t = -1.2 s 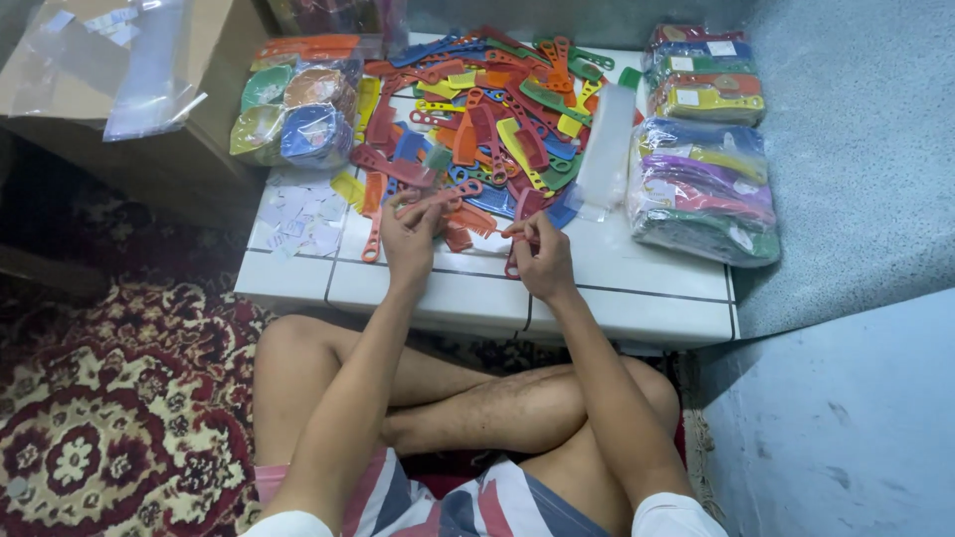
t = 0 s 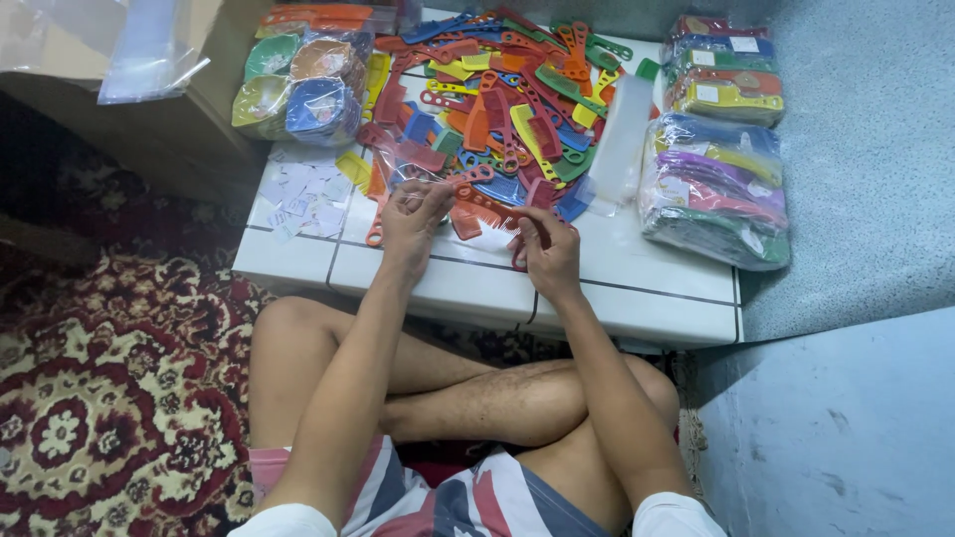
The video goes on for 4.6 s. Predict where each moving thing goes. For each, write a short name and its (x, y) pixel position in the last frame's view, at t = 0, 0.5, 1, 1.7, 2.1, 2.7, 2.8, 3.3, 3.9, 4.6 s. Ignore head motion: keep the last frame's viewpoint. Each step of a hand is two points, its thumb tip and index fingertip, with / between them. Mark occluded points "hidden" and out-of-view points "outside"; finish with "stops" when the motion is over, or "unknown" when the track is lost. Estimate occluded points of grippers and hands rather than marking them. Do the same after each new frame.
orange plastic comb: (488, 204) (488, 205) (483, 206) (484, 206) (479, 207) (474, 200) (474, 202) (480, 196) (504, 195) (499, 186)
clear plastic sleeve: (436, 191) (437, 192) (447, 201) (465, 214) (461, 199) (463, 188) (463, 190) (467, 183) (501, 183) (500, 177)
left hand: (443, 188)/(431, 186) (443, 188)/(437, 188) (446, 188)/(438, 183) (464, 202)/(458, 190) (489, 228)/(482, 216) (473, 210)/(452, 187) (474, 212)/(454, 190) (474, 209)/(458, 180) (505, 253)/(480, 170) (490, 226)/(490, 207)
right hand: (522, 219)/(512, 212) (520, 220)/(511, 211) (509, 224)/(502, 212) (512, 223)/(508, 211) (513, 229)/(498, 206) (497, 233)/(495, 215) (498, 232)/(495, 217) (501, 230)/(500, 208) (503, 222)/(497, 210) (496, 234)/(493, 203)

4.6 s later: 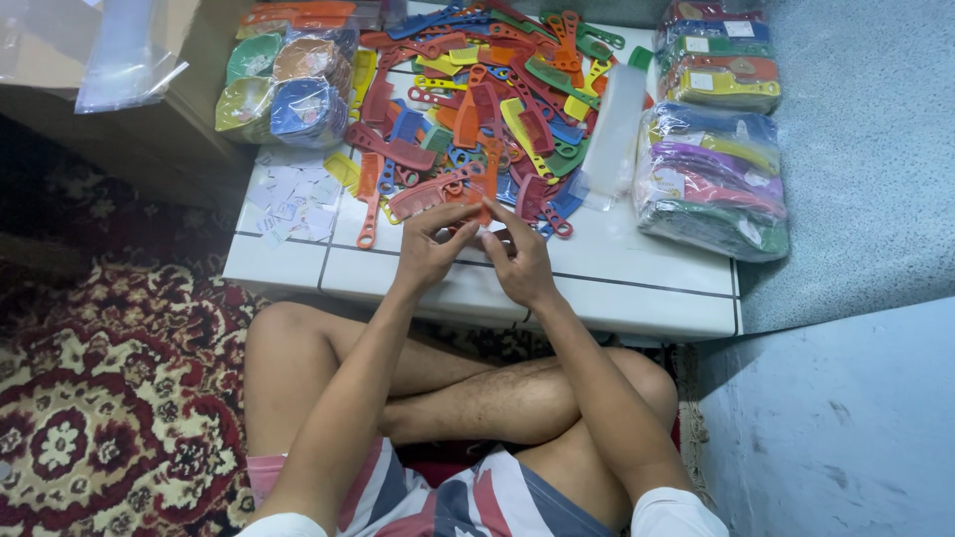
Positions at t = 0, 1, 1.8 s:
orange plastic comb: (489, 182) (492, 177) (539, 153)
clear plastic sleeve: (489, 173) (495, 170) (537, 148)
right hand: (488, 232)/(483, 200) (467, 249)/(466, 211) (541, 202)/(552, 201)

